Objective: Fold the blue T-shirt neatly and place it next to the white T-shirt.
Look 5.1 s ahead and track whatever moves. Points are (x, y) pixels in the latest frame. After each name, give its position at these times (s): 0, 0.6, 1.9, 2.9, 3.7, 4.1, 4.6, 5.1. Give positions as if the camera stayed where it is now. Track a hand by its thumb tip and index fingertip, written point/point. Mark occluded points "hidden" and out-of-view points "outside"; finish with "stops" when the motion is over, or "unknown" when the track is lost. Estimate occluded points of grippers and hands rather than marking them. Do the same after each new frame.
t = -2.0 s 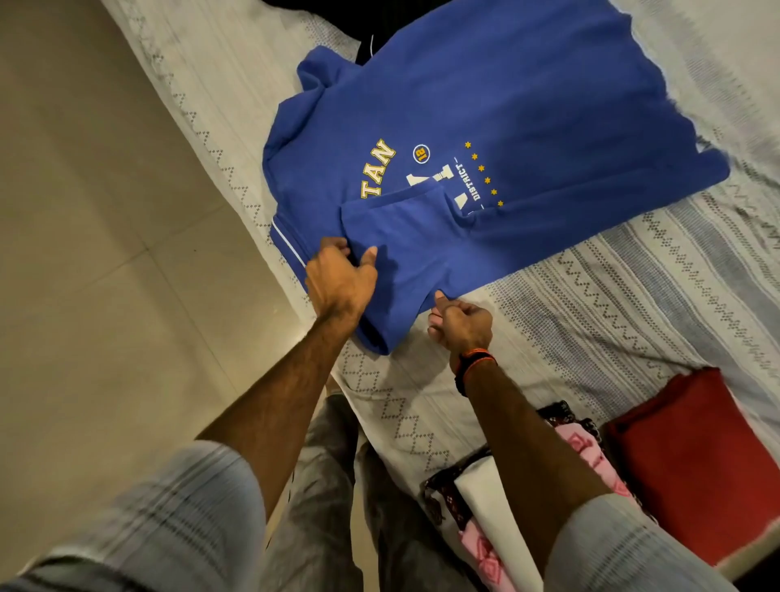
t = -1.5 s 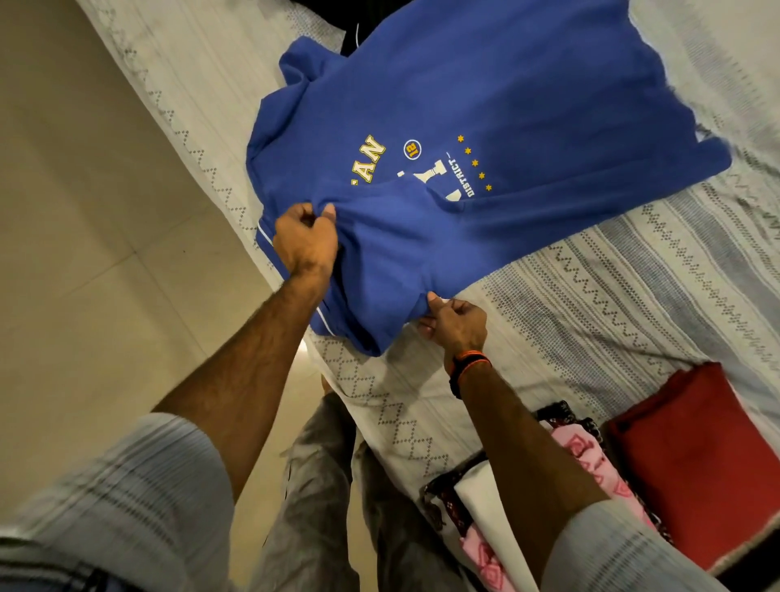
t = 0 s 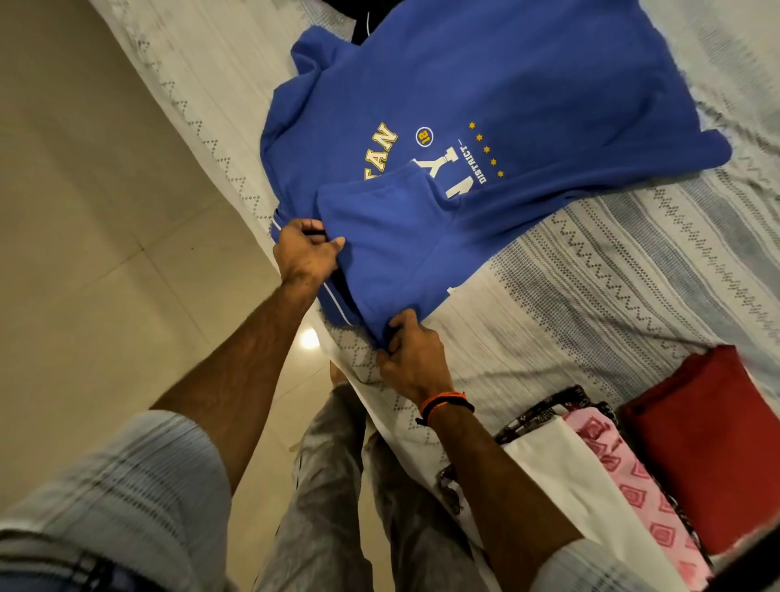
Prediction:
blue polo T-shirt: (475, 149) (473, 150) (449, 150) (451, 147) (490, 113) (482, 110) (478, 113) (476, 115)
left hand: (344, 237)/(322, 229) (354, 264)/(330, 233) (503, 192)/(495, 177) (569, 156)/(557, 141) (701, 174)/(688, 163) (682, 89)/(675, 89) (646, 83)/(650, 69) (669, 71)/(663, 73)
right hand: (376, 350)/(391, 325) (369, 372)/(384, 334) (533, 234)/(539, 231) (579, 214)/(586, 215) (760, 125)/(694, 159) (720, 150)/(702, 160) (689, 121)/(683, 129) (692, 112)/(690, 126)

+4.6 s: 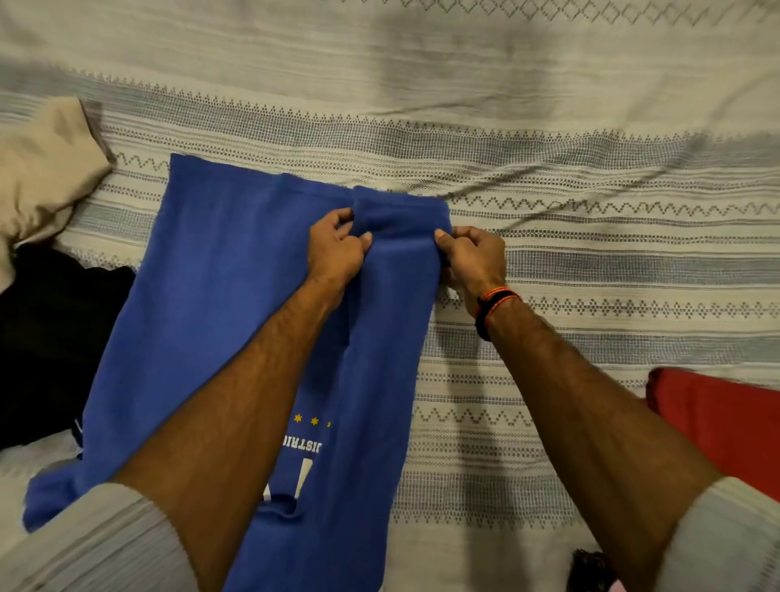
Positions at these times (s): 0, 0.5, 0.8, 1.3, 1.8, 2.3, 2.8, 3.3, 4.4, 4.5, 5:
blue polo T-shirt: (262, 366) (262, 369) (266, 364) (269, 371) (274, 394) (274, 394) (274, 394) (300, 404) (244, 440) (246, 446) (257, 455)
left hand: (366, 236)/(359, 217) (374, 210)/(372, 209) (377, 203)/(375, 201) (375, 199)/(361, 185) (393, 259)/(378, 214) (372, 322)/(346, 261) (226, 529)/(184, 494) outside outside outside outside
right hand: (429, 233)/(431, 243) (425, 221)/(436, 224) (439, 210)/(444, 213) (438, 212)/(451, 204) (410, 264)/(447, 216) (404, 311)/(424, 252) (320, 495)/(317, 422) (90, 582)/(90, 529) outside outside (85, 543)/(70, 551)

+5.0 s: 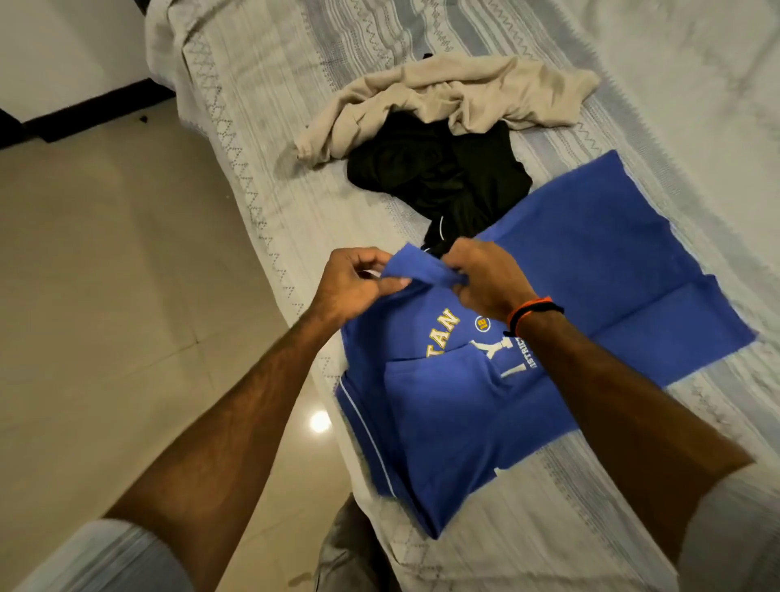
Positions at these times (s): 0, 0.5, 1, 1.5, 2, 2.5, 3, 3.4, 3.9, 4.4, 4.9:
blue polo T-shirt: (524, 336) (544, 346) (546, 348) (545, 347) (541, 346) (541, 346) (536, 347) (532, 337) (536, 344) (538, 345) (544, 346)
left hand: (403, 284)/(397, 271) (383, 371)/(392, 355) (364, 327)/(345, 326) (366, 341)/(346, 326) (409, 364)/(379, 324) (416, 357)/(384, 318) (514, 294)/(496, 270) (554, 247)/(549, 247) (606, 263)/(614, 253) (573, 292)/(614, 270) (600, 265)/(623, 243)
right hand: (463, 281)/(458, 278) (486, 433)/(472, 399) (463, 439)/(455, 437) (450, 425)/(444, 416) (433, 353)/(454, 301) (469, 357)/(490, 311) (552, 346)/(563, 331) (518, 298)/(528, 303) (525, 318)/(530, 319) (511, 307)/(534, 326) (574, 295)/(586, 302)

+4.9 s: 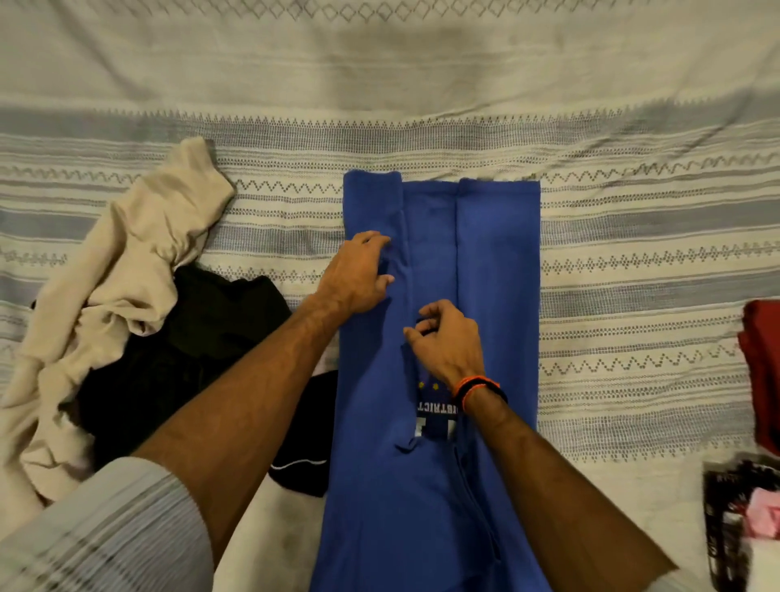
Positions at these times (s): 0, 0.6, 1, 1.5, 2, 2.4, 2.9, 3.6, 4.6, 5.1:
blue polo T-shirt: (439, 397) (437, 340) (436, 339) (437, 344) (436, 348) (434, 380) (430, 452) (429, 452) (429, 452) (433, 460)
left hand: (391, 275)/(383, 235) (369, 177)/(357, 185) (365, 172)/(345, 167) (387, 180)/(375, 187) (384, 178)/(376, 175) (383, 219)/(389, 193) (360, 418)/(372, 389) (410, 361)/(399, 315) (408, 347)/(377, 294) (356, 330)/(347, 312)
right hand: (405, 328)/(420, 317) (387, 188)/(401, 192) (397, 186)/(417, 182) (488, 200)/(526, 180) (508, 193)/(516, 177) (524, 241)/(509, 214) (521, 415)/(512, 399) (464, 368)/(476, 329) (462, 355)/(508, 301) (526, 339)/(532, 327)

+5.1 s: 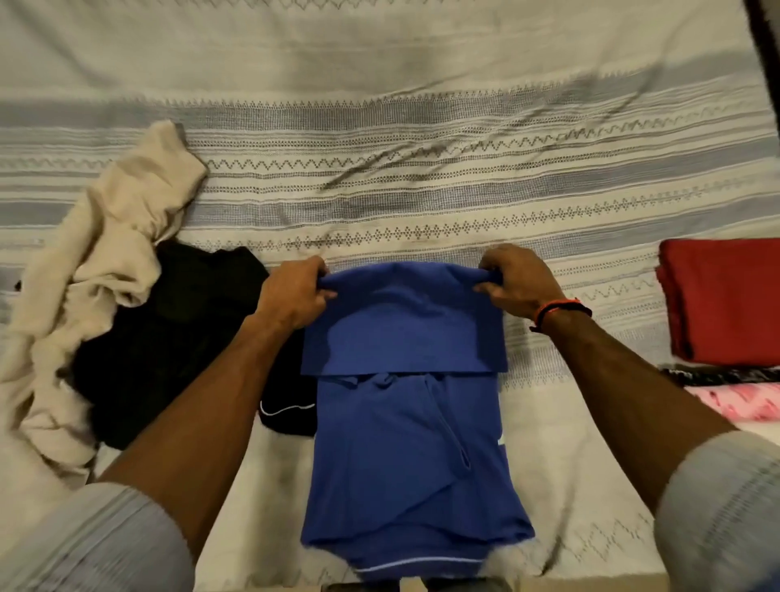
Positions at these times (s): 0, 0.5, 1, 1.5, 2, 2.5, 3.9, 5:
blue polo T-shirt: (411, 409) (412, 452) (408, 467) (410, 479) (410, 479) (410, 479) (433, 415) (421, 461)
left hand: (331, 292)/(322, 276) (308, 414)/(310, 395) (305, 567)/(312, 551) (371, 518)/(356, 477) (399, 484)/(364, 427) (396, 476)/(363, 425) (315, 462)/(307, 469) (363, 486)/(334, 468)
right hand: (480, 287)/(485, 276) (532, 404)/(515, 381) (531, 562)/(515, 546) (433, 559)/(445, 500) (416, 498)/(455, 425) (416, 491)/(454, 420) (541, 459)/(551, 433) (480, 478)/(516, 455)

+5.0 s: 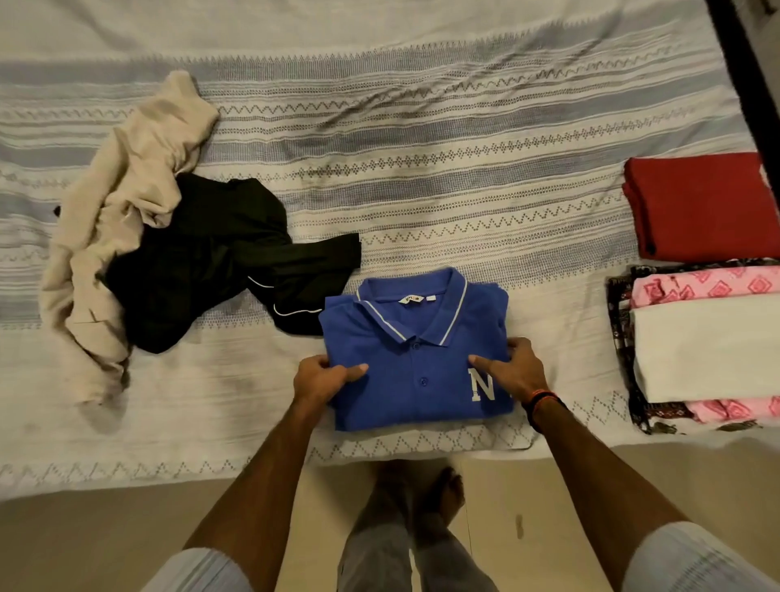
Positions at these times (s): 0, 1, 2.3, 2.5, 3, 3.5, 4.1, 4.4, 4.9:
blue polo T-shirt: (418, 354) (454, 335) (763, 205) (757, 196) (692, 215) stops
left hand: (367, 367)/(341, 362) (393, 341)/(369, 304) (746, 187)/(705, 168) (736, 176)/(700, 160) (721, 218)/(689, 186) (710, 234)/(678, 214) (706, 328)/(688, 296) (708, 326)/(682, 316) (710, 348)/(653, 329)
right hand: (470, 357)/(502, 345) (533, 325)/(538, 310) outside outside (761, 220)/(757, 190) (747, 233)/(746, 198) outside outside outside

